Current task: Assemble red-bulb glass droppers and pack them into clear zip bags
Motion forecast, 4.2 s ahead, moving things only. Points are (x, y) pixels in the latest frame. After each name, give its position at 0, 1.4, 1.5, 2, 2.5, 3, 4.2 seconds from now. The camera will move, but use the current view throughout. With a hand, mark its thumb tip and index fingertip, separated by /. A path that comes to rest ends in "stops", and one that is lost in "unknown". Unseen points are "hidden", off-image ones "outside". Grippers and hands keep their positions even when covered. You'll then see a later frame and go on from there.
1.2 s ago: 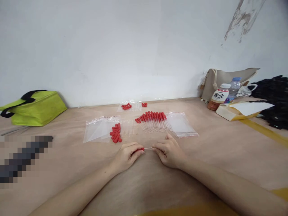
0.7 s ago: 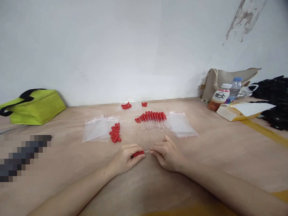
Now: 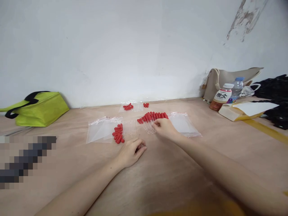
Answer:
red rubber bulb: hidden (114, 129) (114, 129) (145, 145) (144, 143) (146, 147) (143, 147)
clear glass dropper tube: hidden (148, 124) (157, 131) (160, 136) (155, 142) (153, 146) (152, 146)
left hand: (144, 148)/(145, 148) (115, 128)/(116, 129) (115, 128)/(115, 129) (146, 147)/(150, 145) (146, 145)/(146, 144) (149, 148)/(151, 151) (149, 148)/(151, 150)
right hand: (153, 125)/(154, 129) (148, 126)/(149, 126) (157, 133)/(157, 134) (165, 139)/(160, 137) (162, 144)/(158, 144) (161, 145)/(154, 145) (154, 146)/(151, 148)

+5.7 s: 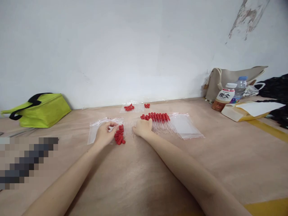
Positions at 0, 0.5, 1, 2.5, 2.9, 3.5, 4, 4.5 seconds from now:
red rubber bulb: hidden hidden (121, 127) (143, 153) (142, 155) (144, 149) (149, 120) hidden
clear glass dropper tube: hidden hidden (159, 134) (153, 150) (154, 152) (150, 150) (156, 126) hidden
left hand: (119, 127)/(118, 127) (121, 126)/(118, 125) (124, 122)/(121, 125) (147, 154)/(149, 156) (148, 155)/(149, 156) (145, 152)/(150, 150) (144, 149)/(147, 143) (144, 150)/(147, 149)
right hand: (134, 127)/(138, 128) (136, 125)/(138, 127) (163, 139)/(166, 142) (159, 148)/(157, 150) (159, 151)/(159, 155) (155, 152)/(156, 155) (156, 128)/(158, 133) (140, 124)/(145, 125)

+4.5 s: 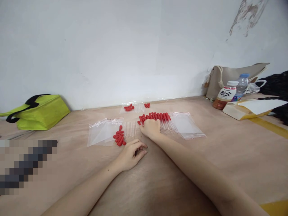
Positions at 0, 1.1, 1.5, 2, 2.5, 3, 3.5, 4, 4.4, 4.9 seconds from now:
red rubber bulb: hidden hidden (113, 120) (140, 141) (143, 145) (145, 152) (144, 155) (144, 157) (143, 157) (153, 123)
clear glass dropper tube: hidden hidden (158, 133) (156, 140) (153, 144) (154, 149) (155, 153) (155, 154) (153, 155) (159, 130)
left hand: (145, 151)/(148, 150) (118, 127)/(115, 129) (120, 121)/(119, 119) (142, 144)/(139, 142) (146, 148)/(147, 145) (149, 154)/(149, 155) (149, 158)/(150, 156) (149, 158)/(151, 158) (149, 157)/(149, 157) (146, 152)/(145, 147)
right hand: (141, 124)/(145, 126) (141, 127)/(141, 126) (170, 138)/(163, 133) (164, 142)/(162, 140) (161, 146)/(156, 145) (162, 147)/(156, 148) (161, 152)/(160, 156) (161, 153)/(163, 157) (157, 153)/(158, 159) (160, 133)/(161, 138)

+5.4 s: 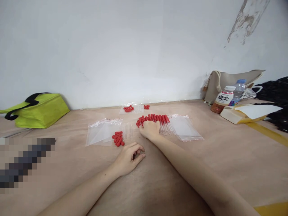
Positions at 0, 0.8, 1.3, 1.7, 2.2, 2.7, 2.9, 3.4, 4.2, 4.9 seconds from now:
red rubber bulb: hidden hidden (120, 130) (122, 124) (144, 145) (144, 148) (145, 152) (146, 155) (145, 154) (154, 118)
clear glass dropper tube: hidden hidden hidden (164, 129) (155, 142) (154, 148) (154, 149) (155, 153) (154, 153) hidden
left hand: (144, 155)/(145, 154) (130, 133)/(129, 125) (124, 130)/(124, 132) (124, 127)/(123, 127) (145, 147)/(148, 144) (147, 150)/(150, 150) (147, 153)/(151, 154) (148, 155)/(152, 157) (149, 155)/(153, 154) (148, 154)/(150, 153)
right hand: (141, 125)/(144, 128) (136, 131)/(139, 131) (142, 129)/(143, 132) (168, 136)/(164, 133) (162, 143)/(160, 145) (161, 148)/(158, 151) (162, 148)/(158, 151) (161, 152)/(167, 159) (158, 152)/(161, 158) (154, 120)/(154, 119)

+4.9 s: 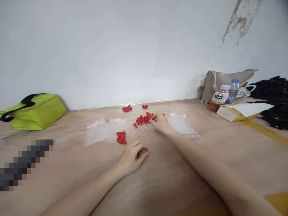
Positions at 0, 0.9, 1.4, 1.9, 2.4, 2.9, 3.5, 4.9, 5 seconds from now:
red rubber bulb: hidden (118, 132) (119, 129) (144, 141) (143, 141) (144, 149) (143, 153) (140, 142) (143, 126)
clear glass dropper tube: hidden hidden hidden (157, 135) (154, 140) (154, 147) (155, 151) (150, 147) (151, 134)
left hand: (146, 153)/(148, 152) (120, 130)/(120, 132) (118, 128)/(120, 128) (144, 143)/(145, 141) (144, 144)/(148, 140) (147, 150)/(150, 151) (149, 155)/(150, 156) (140, 143)/(144, 137) (131, 132)/(131, 126)
right hand: (152, 120)/(153, 119) (136, 127)/(137, 127) (133, 128)/(134, 129) (166, 138)/(160, 135) (162, 142)/(159, 143) (161, 146)/(157, 148) (161, 149)/(158, 151) (154, 148)/(156, 153) (153, 136)/(154, 142)

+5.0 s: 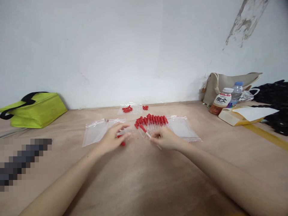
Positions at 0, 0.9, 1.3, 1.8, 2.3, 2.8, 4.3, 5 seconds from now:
red rubber bulb: hidden (121, 136) (122, 136) (126, 129) (143, 144) (142, 151) (153, 128) (157, 115)
clear glass dropper tube: hidden hidden hidden (151, 128) (154, 144) (152, 151) (161, 135) hidden
left hand: (130, 133)/(130, 127) (122, 134)/(121, 139) (122, 135)/(124, 139) (124, 130)/(127, 128) (142, 147)/(146, 143) (145, 152)/(148, 152) (143, 150)/(146, 138) (142, 147)/(144, 145)
right hand: (152, 139)/(153, 145) (142, 125)/(144, 125) (133, 131)/(133, 131) (157, 133)/(152, 128) (162, 148)/(158, 148) (160, 151)/(155, 150) (164, 137)/(165, 142) (157, 121)/(159, 119)

